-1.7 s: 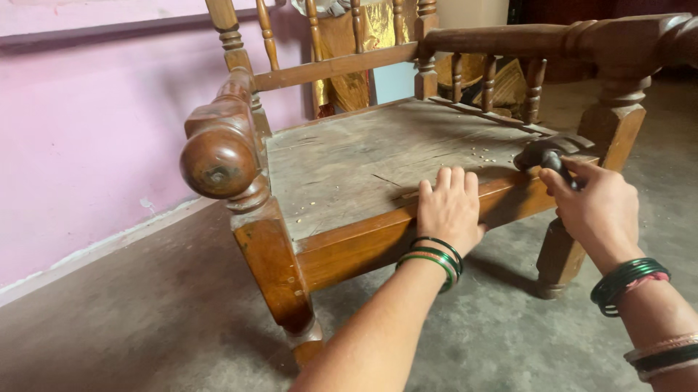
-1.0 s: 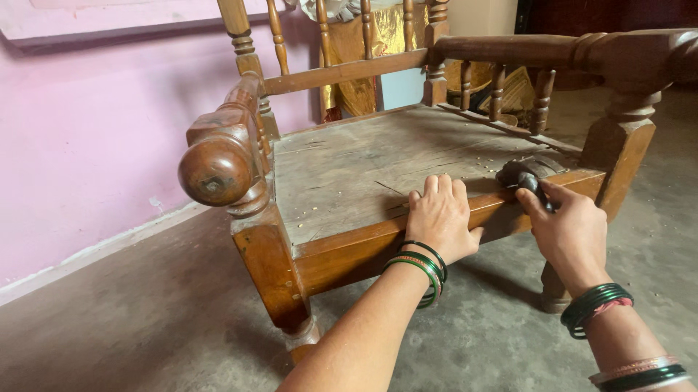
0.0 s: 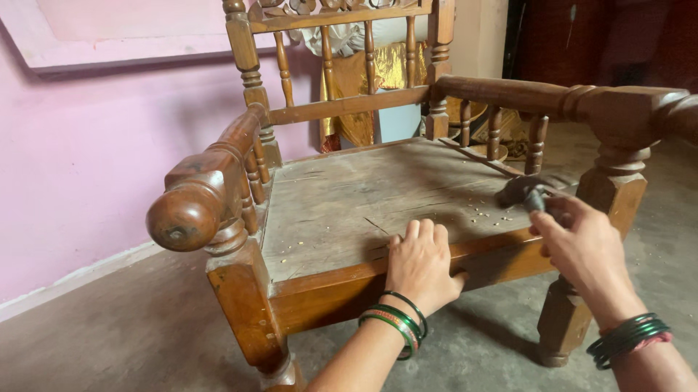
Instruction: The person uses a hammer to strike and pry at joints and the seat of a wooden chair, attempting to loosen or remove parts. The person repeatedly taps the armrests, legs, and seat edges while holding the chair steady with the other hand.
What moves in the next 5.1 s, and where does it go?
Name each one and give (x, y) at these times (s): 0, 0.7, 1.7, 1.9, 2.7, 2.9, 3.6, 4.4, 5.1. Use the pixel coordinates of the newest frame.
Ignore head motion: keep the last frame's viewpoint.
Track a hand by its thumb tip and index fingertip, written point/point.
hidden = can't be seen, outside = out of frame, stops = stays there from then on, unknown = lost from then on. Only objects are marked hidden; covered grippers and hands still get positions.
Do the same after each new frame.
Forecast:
claw hammer with dark metal handle: (533, 194) (565, 194) (680, 203) (677, 212) (680, 224) (683, 219) outside outside outside
left hand: (468, 278)/(441, 240) (512, 266)/(459, 211) (548, 264)/(528, 210) (551, 260)/(530, 210) (557, 265)/(531, 216) (556, 264)/(530, 215) (564, 276)/(536, 202) (565, 257)/(523, 191) (569, 261)/(528, 198)
right hand: (537, 216)/(545, 206) (566, 217)/(583, 202) (670, 210)/(645, 232) (668, 222)/(641, 237) (664, 233)/(631, 246) (673, 227)/(638, 242) (693, 191)/(658, 211) outside/(662, 205) outside/(659, 206)

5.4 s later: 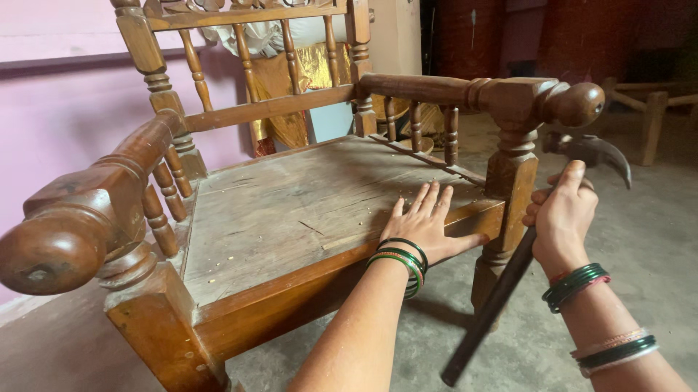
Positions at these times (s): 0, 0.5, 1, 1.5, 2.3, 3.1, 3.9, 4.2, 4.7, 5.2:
claw hammer with dark metal handle: (583, 150) (597, 143) (655, 117) (646, 110) (669, 111) (665, 118) (667, 114) (675, 111) stops
left hand: (486, 242)/(445, 184) (485, 237)/(450, 180) (578, 199)/(538, 128) (530, 174)/(513, 104) (532, 195)/(509, 124) (552, 193)/(507, 128) (550, 195)/(505, 140) (550, 200)/(506, 143) stops
right hand: (579, 159)/(551, 182) (600, 153)/(564, 174) (651, 128)/(602, 149) (641, 124)/(595, 148) (665, 125)/(615, 150) (660, 131)/(611, 154) (657, 128)/(608, 156) (658, 125)/(612, 153) stops

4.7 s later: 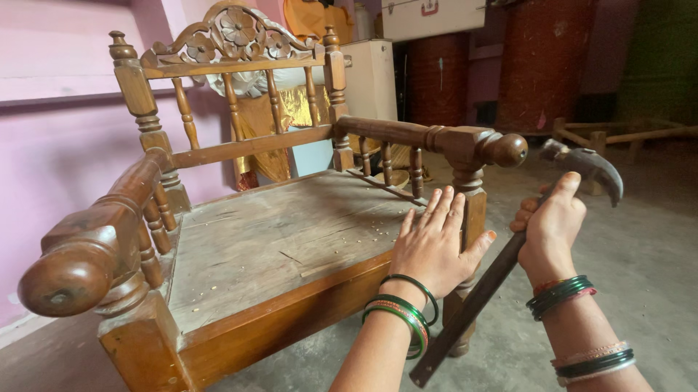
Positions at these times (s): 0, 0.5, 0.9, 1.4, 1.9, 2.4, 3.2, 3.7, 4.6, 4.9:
claw hammer with dark metal handle: (579, 162) (576, 162) (565, 166) (562, 163) (566, 165) (568, 168) (556, 174) (500, 229) (507, 253) (504, 253)
left hand: (490, 236)/(455, 192) (491, 237)/(456, 191) (489, 237)/(455, 192) (489, 238)/(455, 194) (489, 243)/(454, 198) (486, 245)/(452, 201) (482, 245)/(447, 203) (449, 271)/(422, 235) (437, 289)/(431, 247) (437, 286)/(431, 247)
right hand: (572, 173)/(541, 195) (569, 173)/(539, 192) (566, 177)/(536, 196) (563, 177)/(533, 195) (566, 176)/(534, 195) (568, 179)/(536, 198) (554, 185)/(526, 204) (502, 234)/(481, 251) (504, 261)/(481, 272) (504, 260)/(481, 271)

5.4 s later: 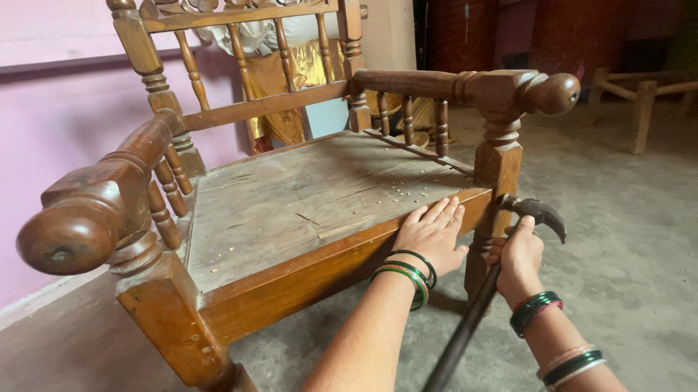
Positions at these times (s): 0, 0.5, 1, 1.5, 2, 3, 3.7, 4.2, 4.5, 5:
claw hammer with dark metal handle: (532, 210) (545, 213) (531, 209) (546, 221) (539, 252) (528, 255) (529, 270) (526, 279) (528, 289) (522, 293)
left hand: (465, 249)/(457, 205) (465, 250)/(457, 206) (454, 245)/(456, 206) (458, 256)/(455, 213) (453, 291)/(452, 244) (462, 302)/(459, 254) (463, 313)/(457, 260) (458, 316)/(453, 269) stops
right hand: (536, 218)/(509, 231) (542, 222)/(514, 232) (534, 215)/(508, 229) (541, 228)/(515, 238) (532, 256)/(507, 267) (530, 260)/(510, 270) (529, 276)/(509, 287) (526, 286)/(507, 294) (522, 291)/(503, 301) (521, 301)/(501, 308)

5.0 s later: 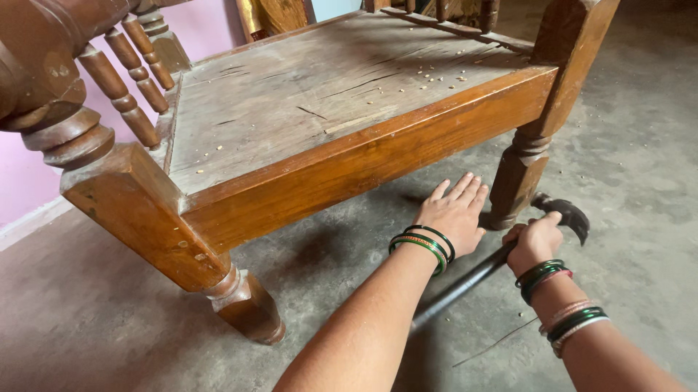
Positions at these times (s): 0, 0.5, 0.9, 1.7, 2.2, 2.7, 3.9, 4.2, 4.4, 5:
claw hammer with dark metal handle: (561, 208) (547, 213) (549, 220) (538, 230) (541, 230) (545, 226) (635, 101) (626, 88) (597, 87) (598, 101)
left hand: (482, 231)/(483, 185) (485, 233)/(485, 189) (484, 233)/(485, 189) (489, 238)/(486, 191) (483, 239)/(479, 194) (486, 241)/(480, 197) (515, 150)/(489, 79) (515, 147)/(487, 79) (514, 147)/(491, 80) (488, 137)/(496, 81)
right hand: (557, 216)/(532, 224) (546, 219)/(521, 227) (544, 224)/(519, 231) (536, 234)/(513, 241) (535, 235)/(518, 243) (542, 229)/(525, 239) (628, 113)/(583, 132) (624, 97)/(575, 119) (602, 101)/(551, 131) (599, 113)/(550, 140)

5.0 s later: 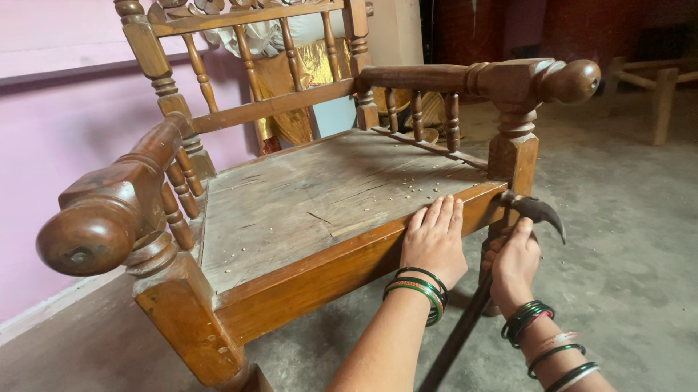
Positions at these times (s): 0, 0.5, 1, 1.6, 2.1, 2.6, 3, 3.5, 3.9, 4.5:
claw hammer with dark metal handle: (531, 210) (532, 210) (535, 216) (526, 226) (533, 242) (532, 241) (531, 212) (548, 197) (531, 200) (540, 205)
left hand: (456, 237)/(456, 198) (460, 242)/(454, 200) (467, 249)/(455, 199) (469, 251)/(456, 200) (467, 252)/(455, 200) (468, 253)/(454, 200) (471, 252)/(454, 202) (473, 249)/(454, 201) (478, 253)/(454, 200) (486, 246)/(451, 199)
right hand: (533, 219)/(505, 237) (532, 219)/(506, 235) (532, 223)/(504, 239) (527, 234)/(499, 247) (527, 248)/(497, 257) (526, 247)/(496, 257) (527, 222)/(500, 241) (540, 205)/(512, 221) (532, 209)/(505, 228) (529, 212)/(503, 232)

